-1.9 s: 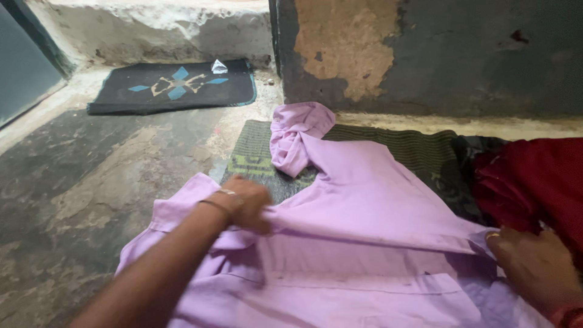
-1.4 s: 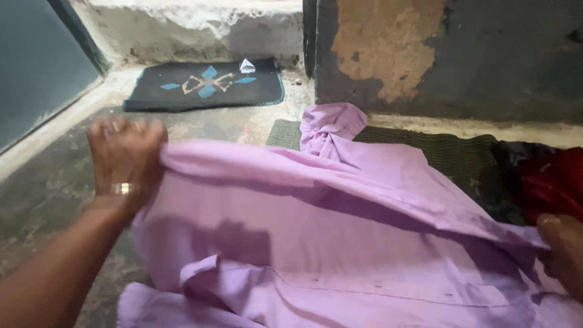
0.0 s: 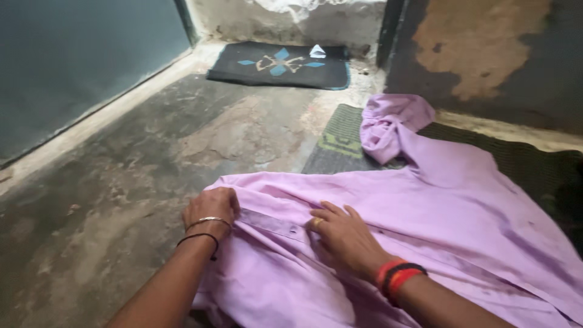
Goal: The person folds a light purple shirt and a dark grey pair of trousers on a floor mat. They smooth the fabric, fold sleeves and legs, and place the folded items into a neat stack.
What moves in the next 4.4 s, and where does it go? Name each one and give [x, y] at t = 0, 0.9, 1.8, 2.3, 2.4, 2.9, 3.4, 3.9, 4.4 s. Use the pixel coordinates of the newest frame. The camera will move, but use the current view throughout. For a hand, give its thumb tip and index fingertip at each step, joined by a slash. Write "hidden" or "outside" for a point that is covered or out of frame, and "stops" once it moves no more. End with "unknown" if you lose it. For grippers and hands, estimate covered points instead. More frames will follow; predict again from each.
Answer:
light purple shirt: [401, 237] [365, 237] [359, 233] [364, 234] [370, 234] [388, 242] [397, 248] [389, 263] [413, 240]
left hand: [229, 213]/[238, 215] [229, 236]/[238, 224] [235, 183]/[226, 184] [202, 195]/[162, 183] [224, 193]/[194, 169] [299, 253]/[305, 236] [286, 250]/[297, 239] [297, 239]/[297, 214] [345, 181]/[338, 152]
right hand: [318, 246]/[311, 234] [281, 219]/[283, 217] [245, 279]/[240, 266] [257, 277]/[246, 235] [283, 260]/[281, 220] [480, 291]/[483, 251] outside [543, 272]/[518, 247] [497, 199]/[481, 189]

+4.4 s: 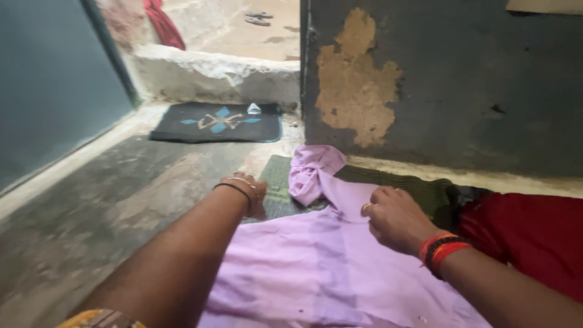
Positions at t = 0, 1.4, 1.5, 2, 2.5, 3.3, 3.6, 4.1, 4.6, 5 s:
light purple shirt: [319, 264] [304, 232] [305, 238] [297, 245] [292, 243] [278, 254] [282, 259] [289, 264] [289, 263] [283, 260]
left hand: [262, 221]/[258, 196] [283, 160]/[293, 168] [283, 162]/[293, 172] [265, 166]/[278, 165] [215, 171]/[228, 173] [147, 188]/[178, 199] [175, 216]/[186, 217] [182, 237]/[176, 238] [143, 248]/[152, 247] [150, 217]/[151, 216]
right hand: [372, 223]/[362, 216] [316, 234]/[306, 218] [321, 240]/[313, 229] [340, 242]/[355, 242] [337, 240]/[352, 253] [350, 236]/[357, 244] [368, 219]/[365, 224] [368, 241]/[366, 246] [374, 245]/[366, 251] [392, 239]/[401, 250]

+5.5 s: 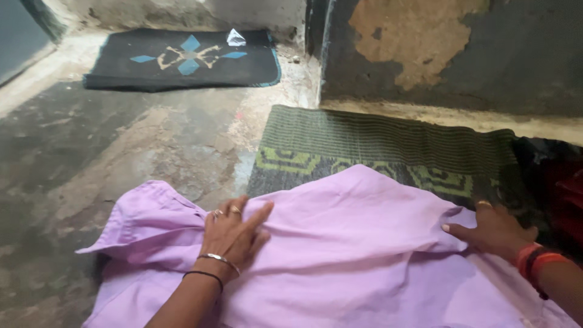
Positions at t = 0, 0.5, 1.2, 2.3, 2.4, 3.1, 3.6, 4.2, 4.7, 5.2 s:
light purple shirt: [328, 260] [333, 244] [353, 248] [382, 270] [377, 269] [375, 265] [366, 262] [348, 265] [322, 254] [317, 246]
left hand: [264, 235]/[272, 202] [301, 184]/[300, 147] [449, 304]/[441, 251] outside outside outside outside [432, 235]/[408, 229] [323, 237]/[303, 229] [337, 233]/[335, 216]
right hand: [450, 228]/[473, 212] [491, 187]/[502, 169] outside outside outside outside outside [422, 309]/[429, 290] [379, 277]/[381, 253] [441, 207]/[437, 195]

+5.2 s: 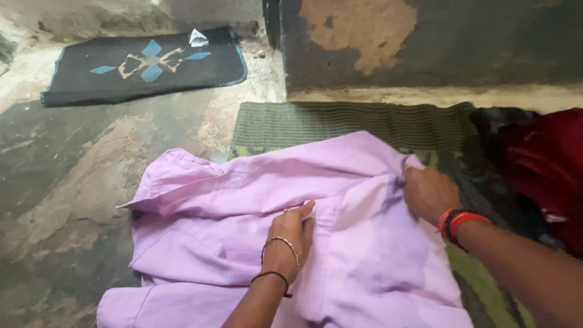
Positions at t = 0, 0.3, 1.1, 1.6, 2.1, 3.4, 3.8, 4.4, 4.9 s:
light purple shirt: [296, 232] [299, 239] [297, 218] [295, 220] [307, 233] [361, 289] [366, 293] [362, 189] [347, 171]
left hand: [312, 217]/[309, 201] [298, 218]/[295, 200] [178, 241]/[146, 213] [179, 215]/[160, 173] [191, 178]/[183, 170] outside outside [284, 169]/[288, 177] [313, 219]/[323, 172]
right hand: [411, 181]/[407, 171] [368, 175]/[390, 145] [223, 271]/[214, 231] [160, 283]/[163, 276] [208, 262]/[199, 222] outside outside [442, 180]/[431, 174] [383, 213]/[361, 175]

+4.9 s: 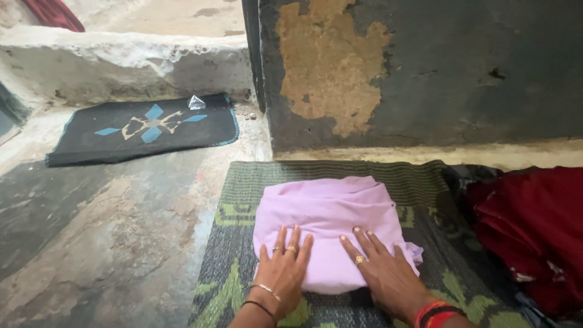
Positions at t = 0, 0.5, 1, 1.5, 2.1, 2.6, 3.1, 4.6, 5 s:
light purple shirt: [330, 232] [351, 286] [347, 281] [351, 284] [349, 282] [350, 290] [353, 295] [442, 257] outside
left hand: [298, 283]/[307, 234] outside/[339, 298] [335, 289]/[315, 247] [304, 237]/[297, 242] [306, 230]/[296, 224] [310, 230]/[301, 245] [338, 260]/[340, 236] [403, 245]/[395, 250] outside/[567, 174]
right hand: [367, 274]/[344, 236] outside/[387, 313] [364, 286]/[371, 238] [387, 229]/[387, 232] [375, 234]/[385, 222] [372, 226]/[380, 238] [359, 253]/[352, 226] [483, 260]/[466, 250] outside

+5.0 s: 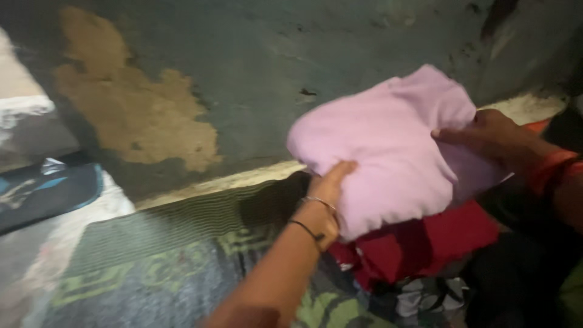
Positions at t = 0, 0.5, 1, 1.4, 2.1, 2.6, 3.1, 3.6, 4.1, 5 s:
light purple shirt: [392, 150] [396, 194] stops
dark grey trousers: hidden hidden hidden hidden hidden outside outside outside [472, 255] [109, 327]
left hand: [357, 163]/[349, 172] [376, 188]/[323, 162] [388, 215]/[342, 174] [397, 225]/[381, 169] [380, 220]/[379, 189] [547, 314]/[563, 255] outside [506, 221]/[524, 228] [319, 164]/[347, 164] outside/[64, 238]
right hand: [439, 136]/[461, 138] [404, 183]/[430, 168] [398, 189]/[426, 168] [406, 219]/[426, 201] [386, 215]/[403, 190] [545, 303]/outside outside outside [547, 234]/[555, 200] [210, 226]/[231, 219]

